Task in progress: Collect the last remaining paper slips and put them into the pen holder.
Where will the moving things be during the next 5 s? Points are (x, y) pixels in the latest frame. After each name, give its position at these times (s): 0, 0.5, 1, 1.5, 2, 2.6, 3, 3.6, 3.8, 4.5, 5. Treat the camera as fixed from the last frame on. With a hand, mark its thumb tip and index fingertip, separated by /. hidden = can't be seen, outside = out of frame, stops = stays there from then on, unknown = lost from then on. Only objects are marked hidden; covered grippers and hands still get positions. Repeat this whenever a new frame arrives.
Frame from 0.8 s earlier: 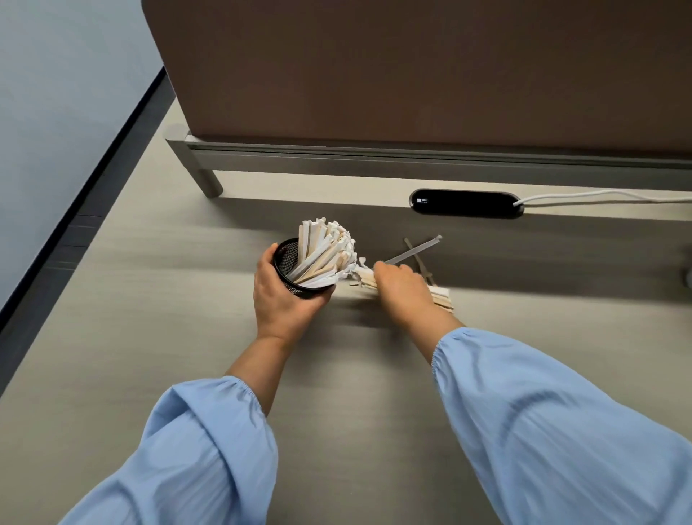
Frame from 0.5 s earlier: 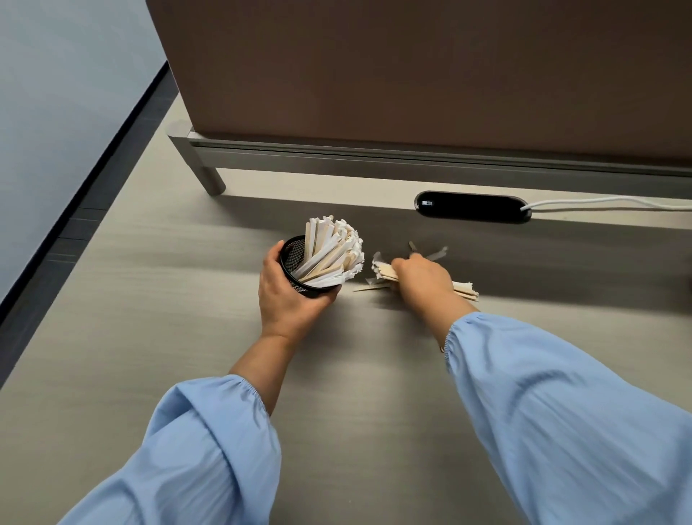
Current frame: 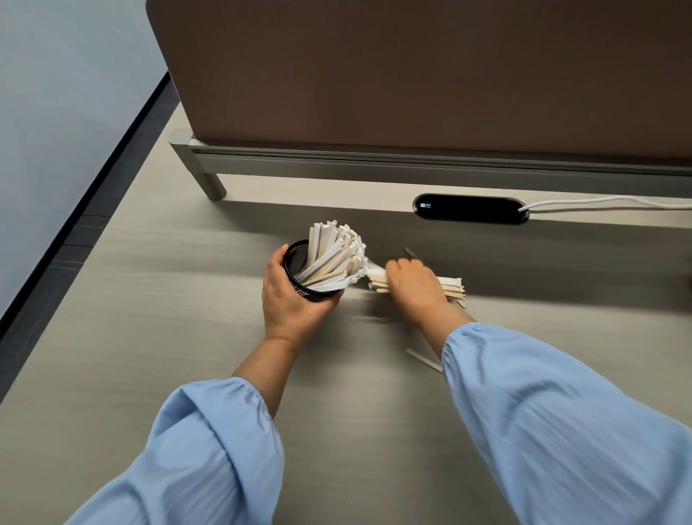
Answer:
black mesh pen holder with paper-wrapped sticks: (315, 271) (338, 278) (364, 305) (347, 282) (346, 265) (357, 294) (375, 310) (420, 333) (431, 343) (393, 363) (274, 289)
bundle of paper-wrapped sticks: (416, 284) (440, 322) (460, 351) (444, 294) (443, 288) (468, 298) (521, 278) (450, 318) hidden hidden hidden
single thin paper-wrapped stick: (432, 365) (432, 365) (464, 388) hidden hidden hidden hidden hidden hidden hidden hidden
left hand: (345, 286)/(289, 246) (368, 296)/(315, 253) (396, 328)/(340, 275) (378, 301)/(324, 254) (374, 282)/(322, 239) (389, 313)/(335, 264) (400, 336)/(351, 279) (457, 368)/(403, 295) (471, 372)/(418, 299) (415, 390)/(361, 316) (254, 305)/(245, 264)
right hand: (401, 276)/(394, 268) (412, 327)/(421, 330) (448, 357)/(458, 347) (422, 292)/(439, 284) (438, 283)/(431, 275) (445, 276)/(448, 291) (524, 244)/(506, 270) (486, 292)/(500, 223) (449, 279)/(450, 246) (400, 396)/(386, 301) (275, 315)/(281, 261)

